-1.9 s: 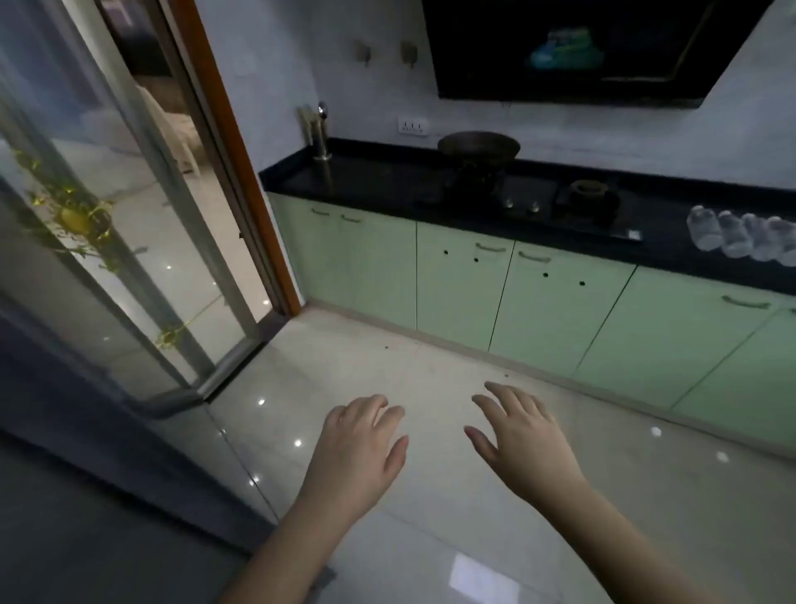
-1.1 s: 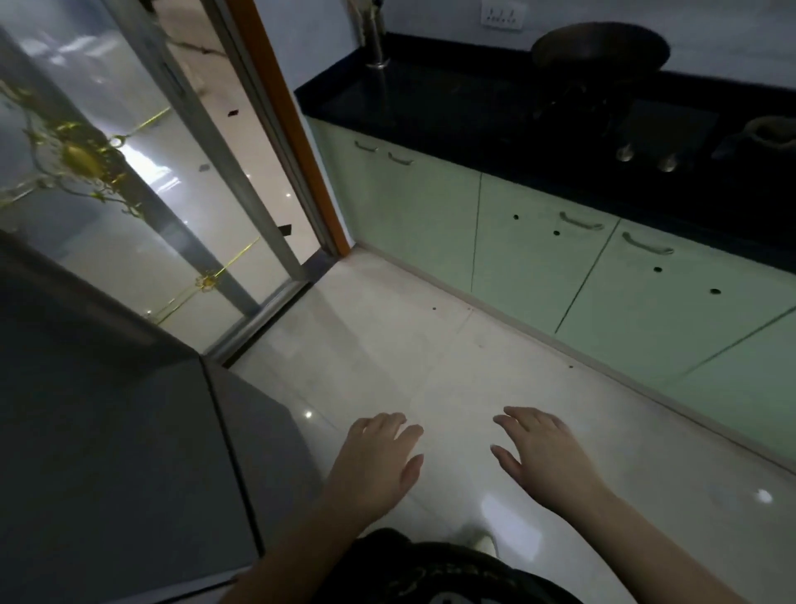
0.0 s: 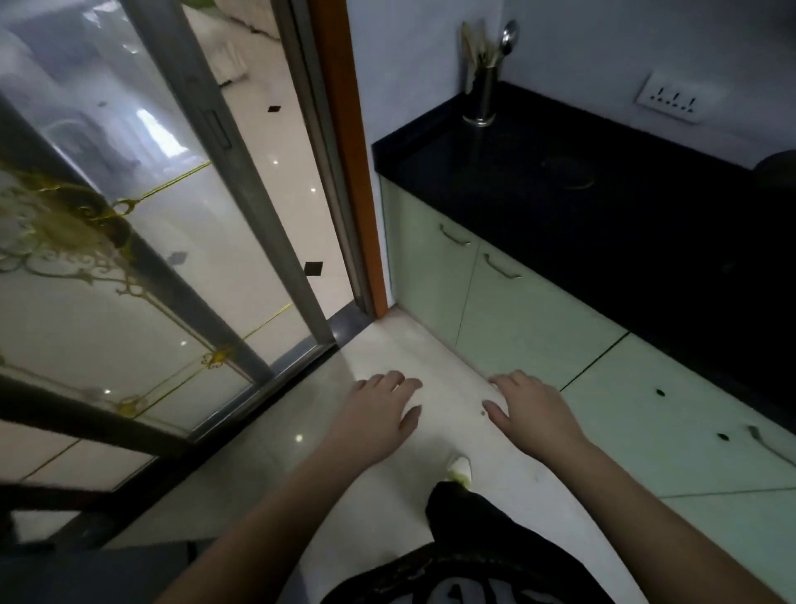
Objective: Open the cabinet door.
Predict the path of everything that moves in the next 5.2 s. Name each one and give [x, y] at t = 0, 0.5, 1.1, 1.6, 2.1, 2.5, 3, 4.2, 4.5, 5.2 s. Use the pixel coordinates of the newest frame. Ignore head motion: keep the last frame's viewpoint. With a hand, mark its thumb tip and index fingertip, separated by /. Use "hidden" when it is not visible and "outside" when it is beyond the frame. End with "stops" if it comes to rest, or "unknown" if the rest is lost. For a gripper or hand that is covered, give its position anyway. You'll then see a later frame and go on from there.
pale green cabinet door: [429, 262] [429, 262] [429, 262] [429, 262] [422, 255] [385, 252] [369, 256] [378, 247] [372, 250] [343, 229]
pale green cabinet door: [529, 324] [529, 324] [529, 324] [529, 324] [525, 332] [518, 359] [515, 372] [557, 417] [548, 407] [543, 404]
left hand: [417, 405]/[417, 385] [448, 315]/[446, 311] [433, 277]/[447, 265] [427, 258]/[449, 241] [430, 254]/[446, 244] [365, 281]/[374, 265] [349, 266]/[348, 256] [361, 289]/[370, 279] [357, 286]/[369, 277] [316, 242]/[325, 237]
right hand: [485, 396]/[489, 374] [492, 304]/[496, 301] [462, 289]/[475, 273] [467, 271]/[491, 255] [467, 276]/[485, 273] [437, 311]/[467, 336] [449, 340]/[476, 362] [502, 425]/[540, 436] [478, 390]/[497, 399] [388, 288]/[405, 290]

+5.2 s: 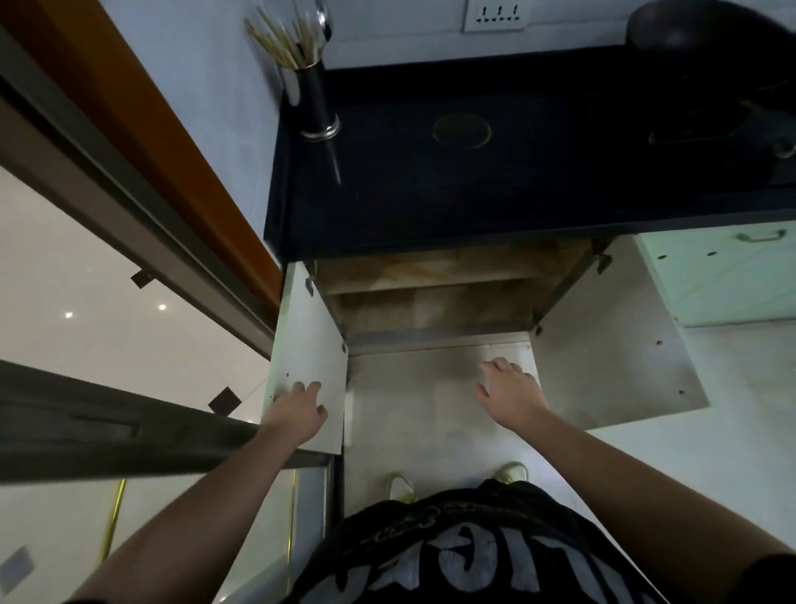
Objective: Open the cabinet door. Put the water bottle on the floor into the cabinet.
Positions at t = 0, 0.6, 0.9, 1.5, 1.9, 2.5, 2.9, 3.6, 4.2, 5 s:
left hand: [321, 403]/[316, 385] [577, 378]/[578, 354] [735, 436]/[728, 417] outside outside outside outside outside outside outside
right hand: [477, 378]/[480, 361] [627, 404]/[625, 389] outside outside outside outside outside outside outside outside

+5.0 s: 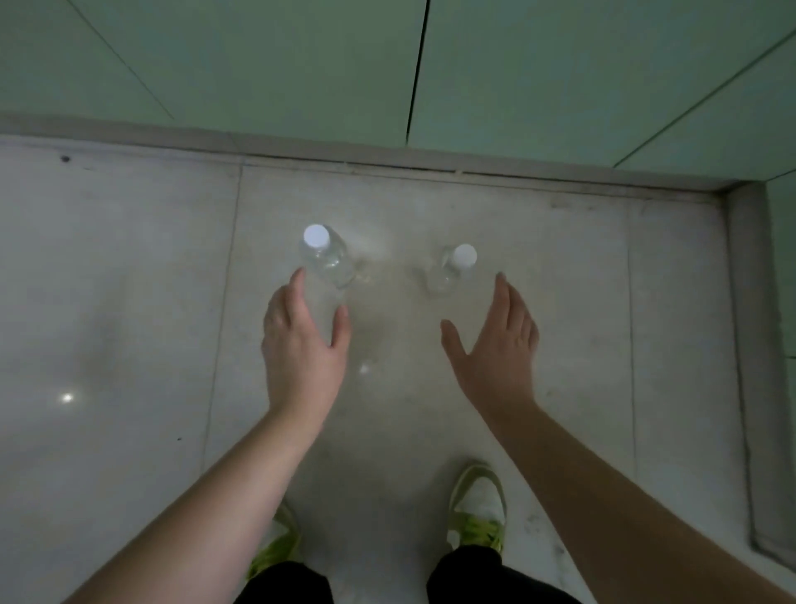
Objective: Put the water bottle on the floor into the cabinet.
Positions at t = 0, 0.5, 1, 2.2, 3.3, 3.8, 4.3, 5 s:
clear water bottle with white cap: [328, 258] [327, 256] [346, 305] hidden hidden hidden hidden hidden
clear water bottle with white cap: [449, 270] [462, 264] [452, 329] hidden hidden hidden hidden hidden
left hand: [341, 308]/[299, 274] [362, 272]/[308, 245] [373, 319]/[343, 316] unknown
right hand: [446, 320]/[502, 276] [425, 280]/[476, 256] [408, 349]/[441, 332] unknown

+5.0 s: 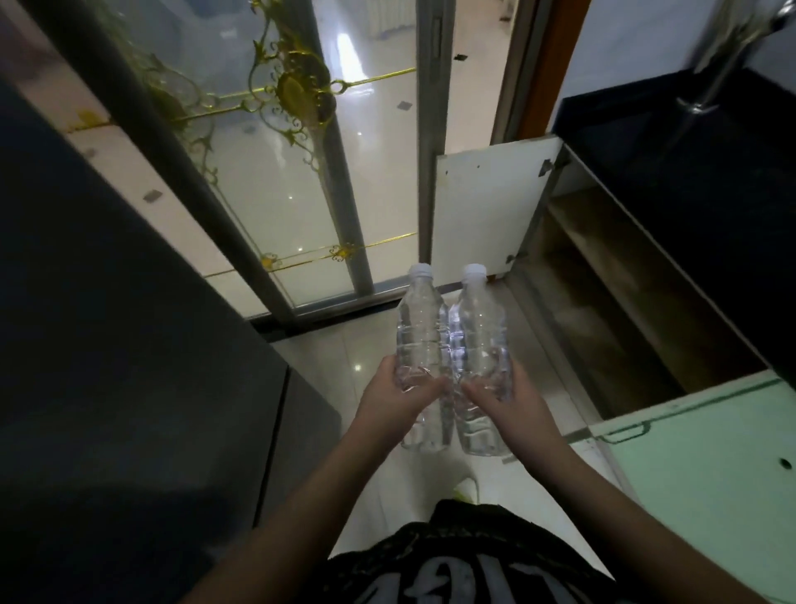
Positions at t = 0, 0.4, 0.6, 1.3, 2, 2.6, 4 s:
clear water bottle with white cap: [423, 359] [536, 195] [534, 151] [584, 110] [593, 140] [579, 190] [591, 195]
clear water bottle with white cap: [480, 361] [561, 234] [559, 192] [603, 134] [600, 162] [581, 207] [601, 213]
left hand: [448, 380]/[427, 359] [509, 294]/[489, 278] [511, 257]/[494, 249] [552, 215]/[549, 213] [558, 216]/[562, 214] [560, 246]/[564, 241] [584, 242]/[584, 233]
right hand: [460, 382]/[474, 357] [518, 292]/[534, 279] [520, 262]/[534, 253] [560, 212]/[580, 221] [559, 218]/[578, 226] [560, 250]/[572, 257] [595, 243]/[616, 261]

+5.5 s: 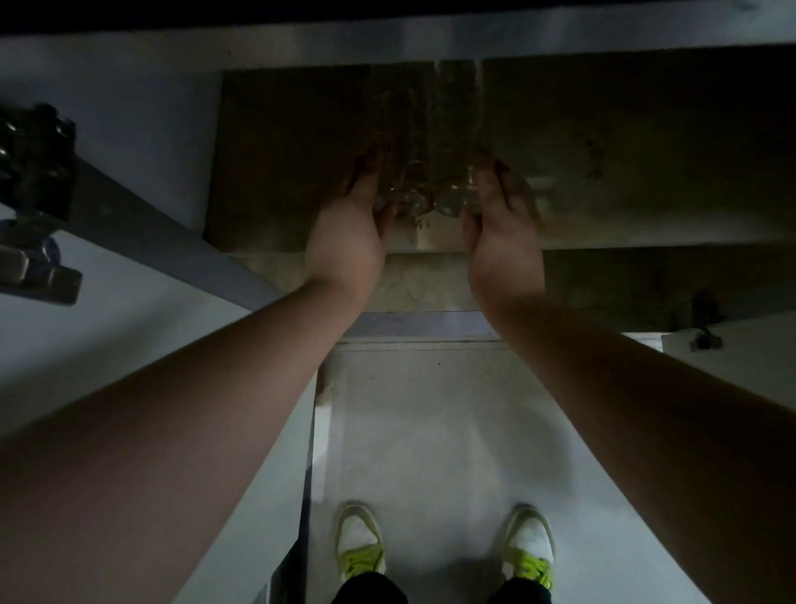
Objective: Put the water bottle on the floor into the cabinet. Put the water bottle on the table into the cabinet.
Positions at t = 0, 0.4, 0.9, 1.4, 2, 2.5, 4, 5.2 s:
clear water bottle with white cap: [459, 139] [502, 153] [502, 153] [502, 153] hidden hidden hidden hidden
left hand: [392, 201]/[379, 145] [385, 246]/[363, 173] [391, 552]/[392, 426] unknown
right hand: [472, 207]/[483, 148] [477, 230]/[493, 156] [678, 575]/[672, 474] unknown

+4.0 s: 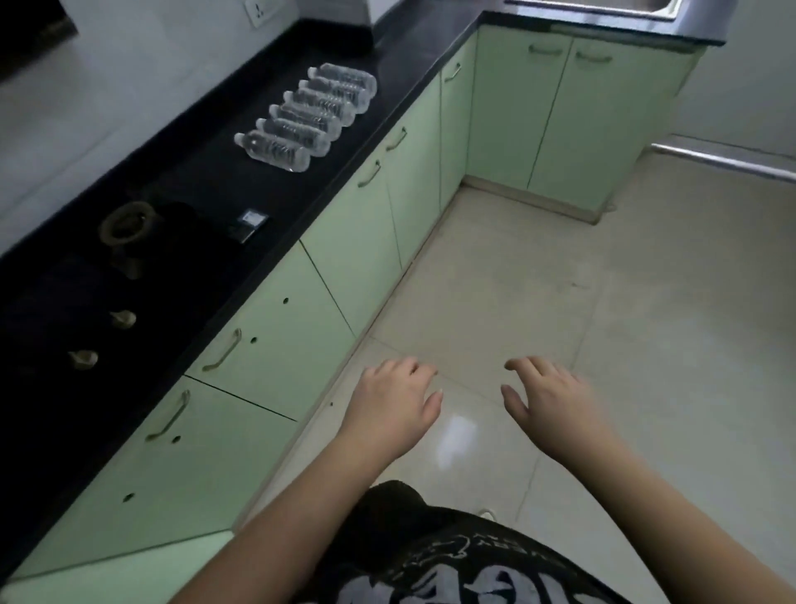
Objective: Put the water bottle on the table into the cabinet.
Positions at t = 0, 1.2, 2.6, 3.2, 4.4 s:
clear water bottle with white cap: [295, 137] [295, 137] [291, 137] [321, 148] [350, 157]
clear water bottle with white cap: [345, 81] [345, 81] [335, 74] [368, 83] [396, 86]
left hand: [438, 386]/[433, 364] [347, 147]/[337, 142] [293, 121]/[267, 118] [330, 133]/[301, 126] [373, 146]/[331, 138]
right hand: [504, 385]/[509, 364] [398, 137]/[395, 134] [338, 81]/[329, 68] [380, 90]/[366, 80] [409, 98]/[390, 77]

